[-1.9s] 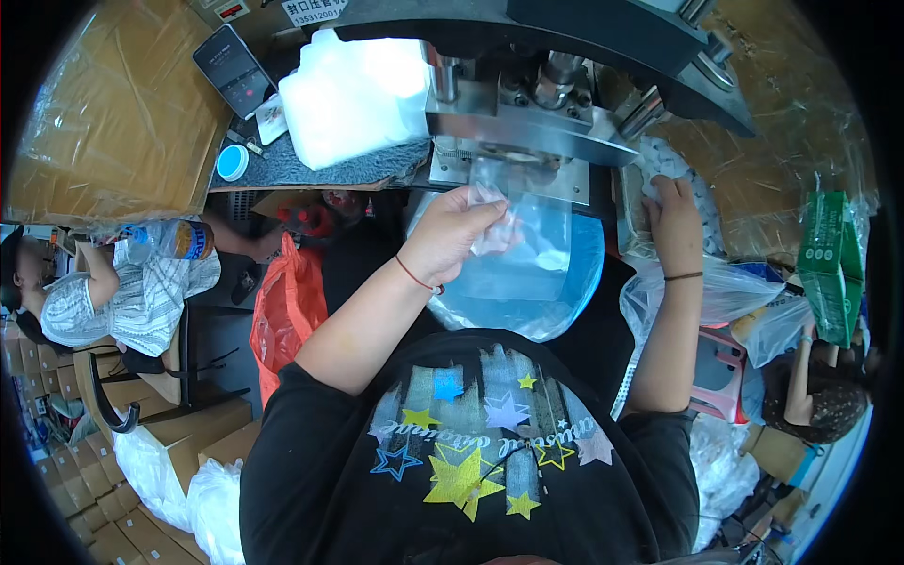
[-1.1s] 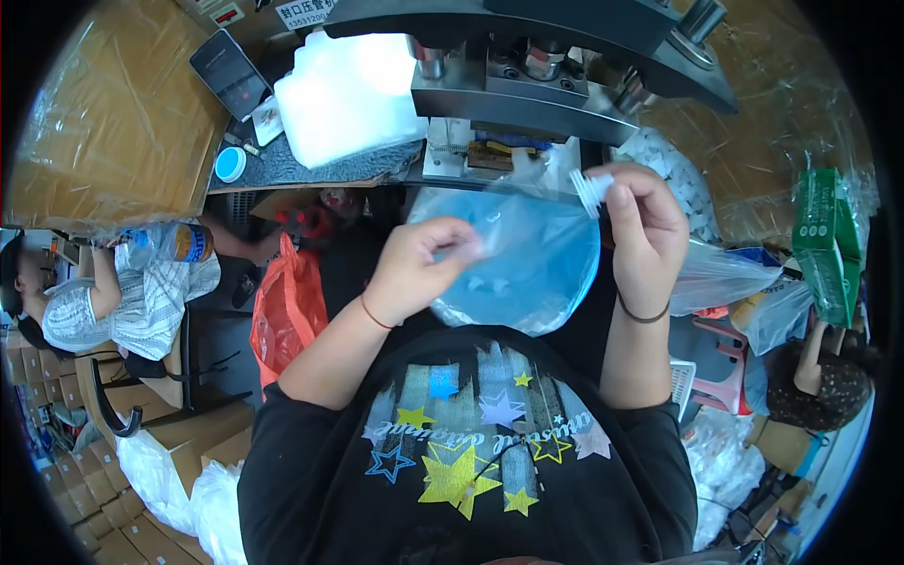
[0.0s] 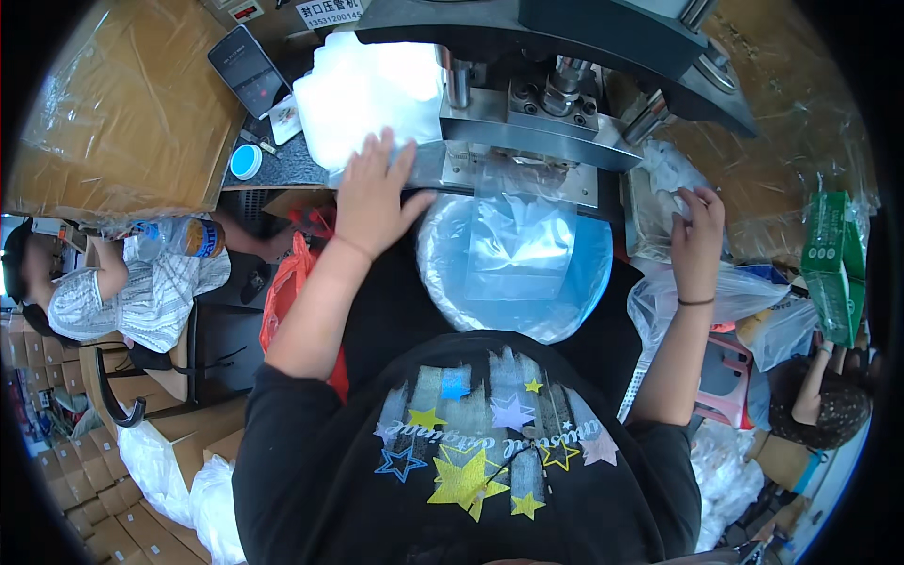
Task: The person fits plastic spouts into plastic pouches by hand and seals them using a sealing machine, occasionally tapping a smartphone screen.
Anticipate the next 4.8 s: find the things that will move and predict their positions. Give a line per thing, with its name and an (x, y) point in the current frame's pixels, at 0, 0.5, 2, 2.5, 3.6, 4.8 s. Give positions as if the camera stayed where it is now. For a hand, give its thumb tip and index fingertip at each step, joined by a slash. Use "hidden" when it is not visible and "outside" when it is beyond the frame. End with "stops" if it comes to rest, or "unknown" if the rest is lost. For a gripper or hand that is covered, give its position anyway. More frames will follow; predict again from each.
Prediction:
clear plastic pouch: hidden (529, 246) (526, 228) (526, 228) hidden hidden
clear plastic pouch: hidden hidden hidden (476, 209) (521, 238) hidden
white plastic spout: hidden (587, 208) hidden (530, 162) hidden hidden
white plastic spout: hidden hidden hidden hidden (629, 227) (587, 229)
left hand: (418, 182)/(411, 143) (493, 263)/(494, 260) (422, 143)/(384, 109) (445, 228)/(450, 226) (500, 202)/(494, 185) (545, 299)/(552, 303)
right hand: (682, 209)/(686, 190) (582, 209)/(584, 200) (651, 192)/(656, 177) (655, 205)/(658, 192) (619, 239)/(631, 217) (610, 223)/(605, 218)

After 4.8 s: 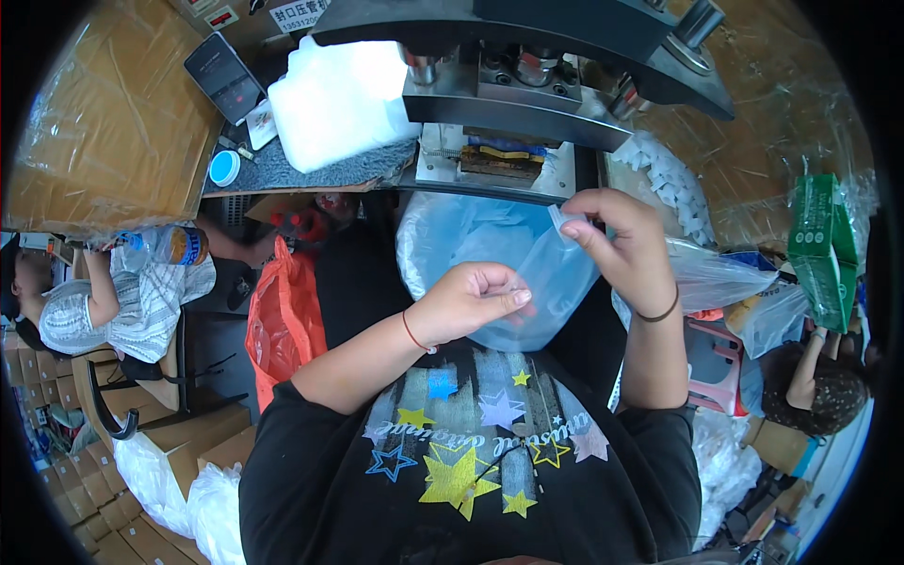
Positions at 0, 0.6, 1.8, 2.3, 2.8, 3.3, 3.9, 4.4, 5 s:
clear plastic pouch: (544, 282) (506, 229) hidden hidden hidden hidden hidden hidden hidden
clear plastic pouch: hidden hidden (536, 286) (517, 265) (499, 230) (499, 230) hidden hidden hidden
clear plastic pouch: hidden hidden hidden hidden hidden (408, 174) (532, 297) (496, 238) (496, 238)
white plastic spout: (564, 222) (508, 153) hidden hidden hidden hidden hidden hidden hidden
white plastic spout: hidden hidden (568, 226) (532, 189) (519, 170) (506, 152) hidden hidden hidden
white plastic spout: hidden hidden hidden hidden hidden (649, 186) (564, 238) (540, 199) (509, 154)
left hand: (525, 293)/(533, 298) (497, 232)/(511, 224) (506, 274)/(518, 280) (503, 265)/(513, 260) (424, 165)/(401, 145) (383, 199)/(396, 195) (526, 298)/(536, 300) (469, 198)/(464, 178) (429, 238)/(434, 231)
right hand: (586, 214)/(582, 210) (629, 190)/(627, 164) (567, 212)/(568, 209) (630, 178)/(627, 158) (630, 187)/(640, 165) (648, 187)/(647, 178) (574, 236)/(565, 225) (633, 194)/(632, 174) (553, 236)/(549, 220)

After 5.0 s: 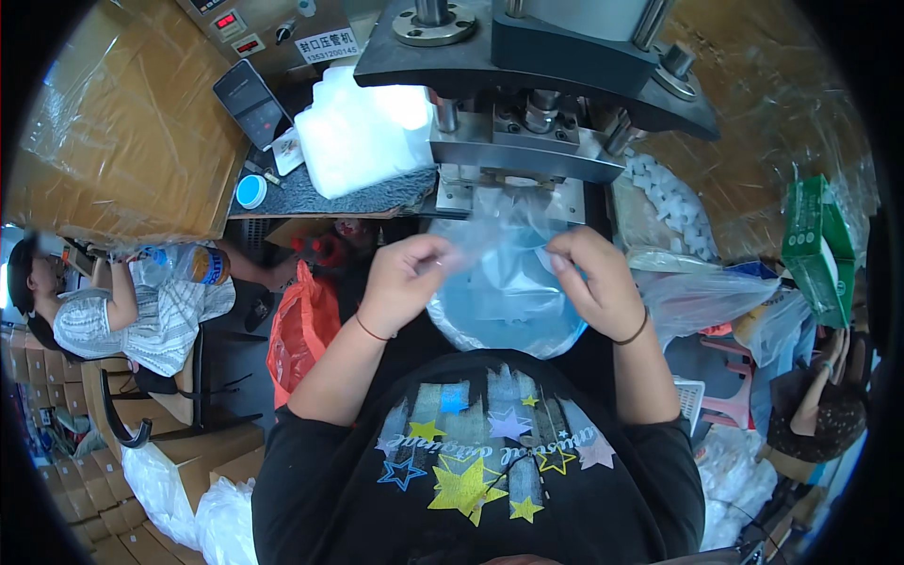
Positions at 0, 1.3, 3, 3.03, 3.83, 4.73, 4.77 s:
clear plastic pouch: (483, 243) (514, 258) hidden hidden hidden hidden hidden
clear plastic pouch: hidden (393, 207) (514, 248) (514, 248) hidden hidden hidden
clear plastic pouch: hidden hidden (395, 209) (393, 210) (541, 288) (521, 253) (522, 253)
white plastic spout: hidden hidden hidden hidden (567, 247) (526, 180) (526, 179)
left hand: (449, 262)/(453, 256) (410, 225)/(412, 194) (394, 223)/(399, 194) (391, 222)/(396, 196) (526, 299)/(528, 305) (516, 258)/(525, 251) (515, 251)/(524, 245)
right hand: (564, 259)/(560, 244) (656, 212)/(658, 192) (640, 223)/(636, 199) (644, 222)/(642, 197) (575, 245)/(575, 243) (640, 223)/(643, 209) (640, 222)/(643, 209)

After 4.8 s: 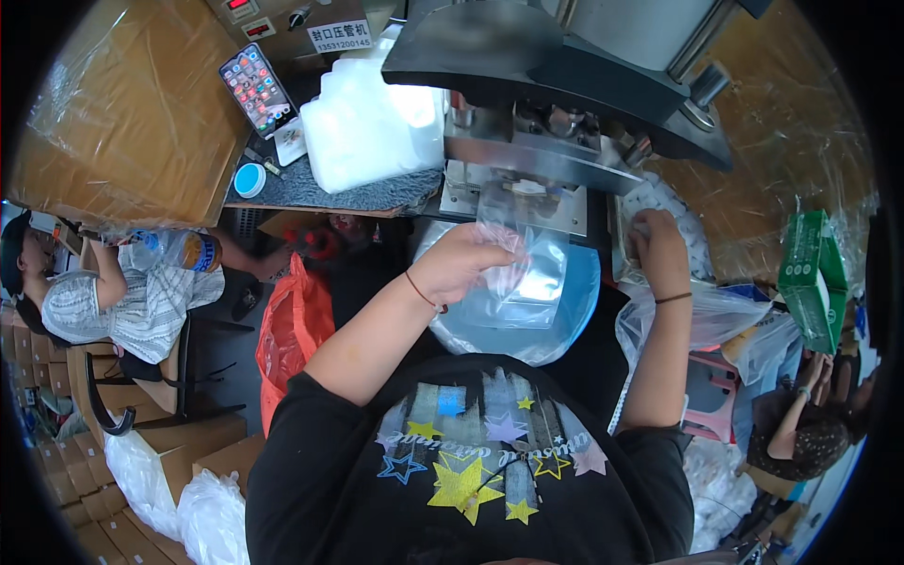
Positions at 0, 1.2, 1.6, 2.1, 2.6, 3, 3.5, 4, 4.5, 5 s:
clear plastic pouch: hidden (540, 317) (518, 256) (529, 261) hidden hidden hidden hidden hidden hidden
white plastic spout: hidden (571, 268) (529, 186) hidden hidden hidden hidden hidden hidden hidden
left hand: (515, 258)/(524, 251) (523, 320)/(531, 322) (510, 256)/(516, 246) (300, 169)/(280, 156) (287, 153)/(272, 140) (303, 161)/(295, 144) (287, 149)/(276, 133) (292, 149)/(281, 136) (286, 141)/(273, 126) (286, 134)/(277, 120)
right hand: (638, 234)/(642, 222) (575, 265)/(568, 254) (637, 228)/(636, 209) (647, 229)/(648, 215) (651, 229)/(654, 216) stops

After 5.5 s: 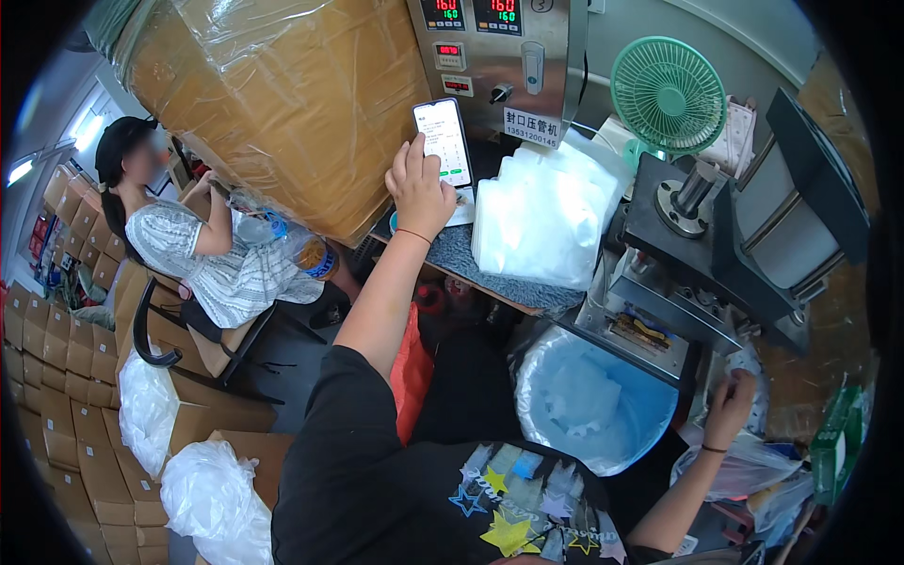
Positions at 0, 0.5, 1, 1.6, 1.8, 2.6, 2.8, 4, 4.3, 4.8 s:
clear plastic pouch: hidden hidden hidden hidden hidden hidden hidden (622, 455) (618, 401) (618, 385)
white plastic spout: hidden hidden hidden hidden hidden hidden hidden (662, 418) (651, 346) hidden
left hand: (442, 183)/(436, 166) (435, 183)/(433, 166) (438, 183)/(437, 166) (443, 213)/(441, 194) (450, 221)/(447, 204) (468, 225)/(462, 205) (553, 306)/(550, 254) (611, 455)/(618, 458) (611, 406)/(618, 402) (559, 292)/(556, 260)
right hand: (729, 381)/(734, 375) (728, 381)/(734, 375) (729, 381)/(734, 375) (729, 380)/(734, 374) (729, 380)/(734, 374) (731, 380)/(736, 373) (732, 378)/(741, 366) (663, 417)/(661, 407) (720, 382)/(723, 366) (730, 381)/(736, 367)

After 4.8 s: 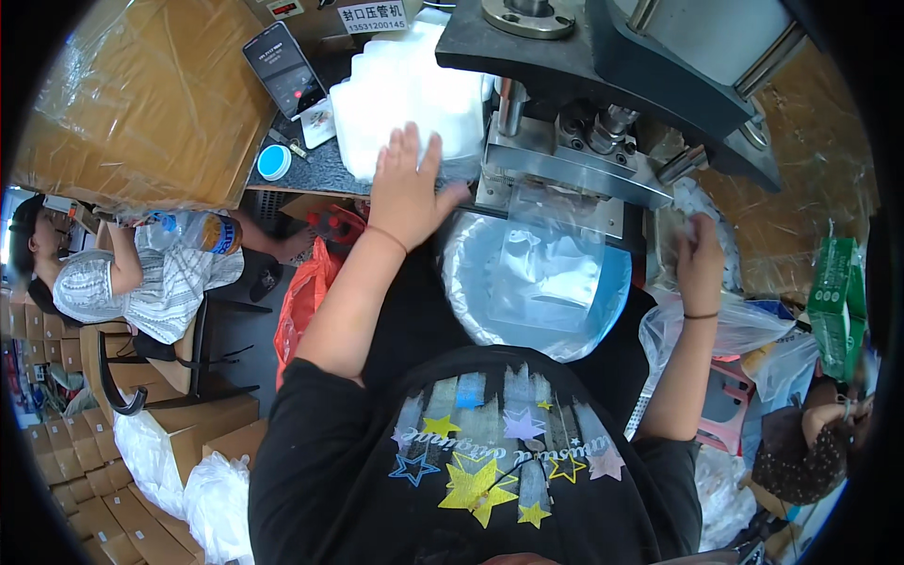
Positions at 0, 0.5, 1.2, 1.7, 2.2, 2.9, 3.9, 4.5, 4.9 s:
clear plastic pouch: hidden hidden hidden (430, 193) (563, 279) (557, 256) hidden hidden hidden
clear plastic pouch: hidden hidden hidden hidden hidden hidden (563, 278) (575, 329) (561, 269)
white plastic spout: hidden (599, 245) (568, 184) hidden hidden hidden hidden hidden hidden
white plastic spout: hidden hidden hidden hidden (580, 233) (564, 183) hidden hidden hidden
white plastic spout: hidden hidden hidden hidden hidden hidden (590, 246) (612, 283) (574, 201)
left hand: (450, 173)/(434, 140) (517, 280)/(517, 279) (547, 258)/(558, 250) (447, 208)/(440, 178) (526, 287)/(532, 287) (542, 252)/(550, 240) (536, 288)/(535, 295) (564, 337)/(573, 339) (551, 276)/(560, 273)
right hand: (687, 234)/(690, 218) (605, 246)/(603, 231) (684, 237)/(688, 221) (697, 239)/(701, 224) (610, 237)/(604, 225) (683, 240)/(688, 224) (607, 251)/(605, 244) (621, 280)/(612, 274) (691, 240)/(692, 228)

